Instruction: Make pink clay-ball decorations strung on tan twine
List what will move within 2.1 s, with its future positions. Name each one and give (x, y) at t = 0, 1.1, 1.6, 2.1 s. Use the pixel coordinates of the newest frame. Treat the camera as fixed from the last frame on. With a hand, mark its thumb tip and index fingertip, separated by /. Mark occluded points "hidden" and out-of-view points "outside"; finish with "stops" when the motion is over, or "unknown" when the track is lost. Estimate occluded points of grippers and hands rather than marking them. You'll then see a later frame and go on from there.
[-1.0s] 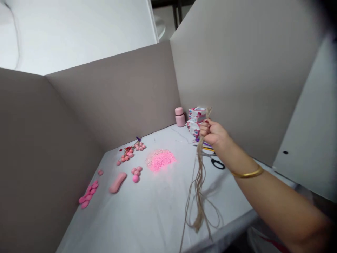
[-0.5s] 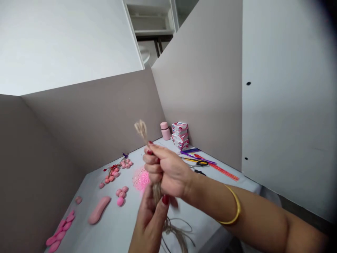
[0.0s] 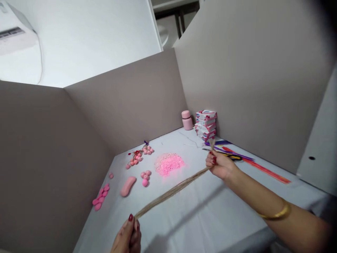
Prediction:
bundle of tan twine: (174, 190) (181, 233) (208, 209) (181, 222)
left hand: (132, 211)/(135, 228) (150, 189)/(155, 200) (159, 187)/(159, 187) (179, 194)/(184, 203)
right hand: (209, 152)/(212, 153) (159, 201)/(158, 210) (157, 209)/(161, 226) (165, 147)/(170, 158)

